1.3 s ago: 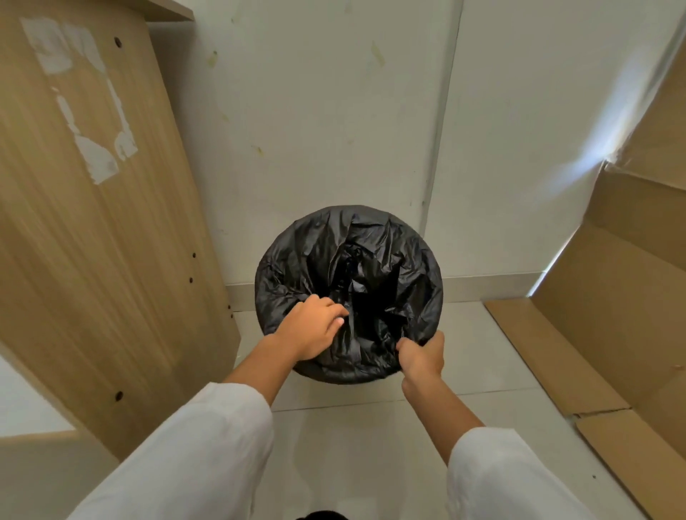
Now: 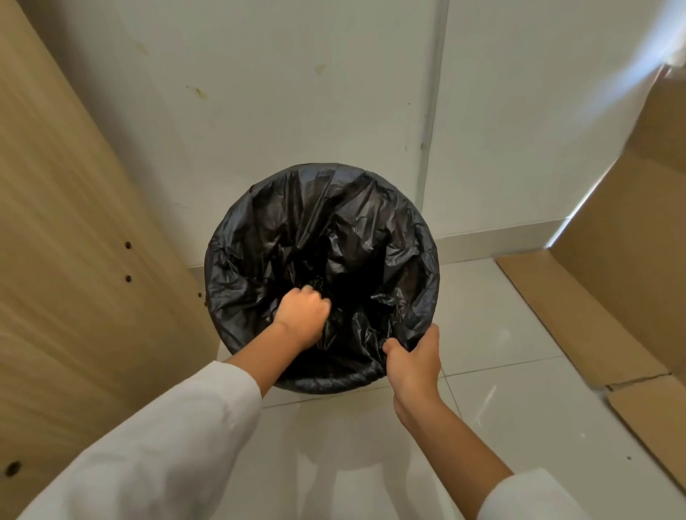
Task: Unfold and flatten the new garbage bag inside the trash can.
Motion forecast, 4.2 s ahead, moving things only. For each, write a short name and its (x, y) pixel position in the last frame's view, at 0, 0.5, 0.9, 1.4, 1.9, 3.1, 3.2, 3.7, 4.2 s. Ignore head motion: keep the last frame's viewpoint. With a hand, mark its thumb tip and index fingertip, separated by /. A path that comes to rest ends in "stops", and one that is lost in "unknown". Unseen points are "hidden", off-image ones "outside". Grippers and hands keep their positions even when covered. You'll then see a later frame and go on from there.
green mesh trash can: (323, 281) (313, 279) (312, 277) (322, 283) (307, 293) (329, 305) (329, 311) (312, 326) (311, 331)
black garbage bag: (323, 273) (314, 271) (313, 271) (335, 279) (321, 297) (320, 226) (316, 228) (297, 240) (297, 241)
left hand: (319, 310)/(321, 298) (319, 319)/(319, 300) (321, 315)/(317, 296) (334, 263)/(350, 263) (340, 278)/(350, 248) (320, 286)/(328, 265) (327, 289)/(335, 267) (294, 296)/(306, 276) (284, 291)/(300, 268)
right hand: (389, 340)/(402, 322) (383, 335)/(394, 318) (377, 336)/(392, 315) (387, 344)/(402, 318) (384, 346)/(394, 320) (368, 256)/(378, 264) (373, 259)/(379, 265) (373, 256)/(363, 267) (386, 260)/(383, 272)

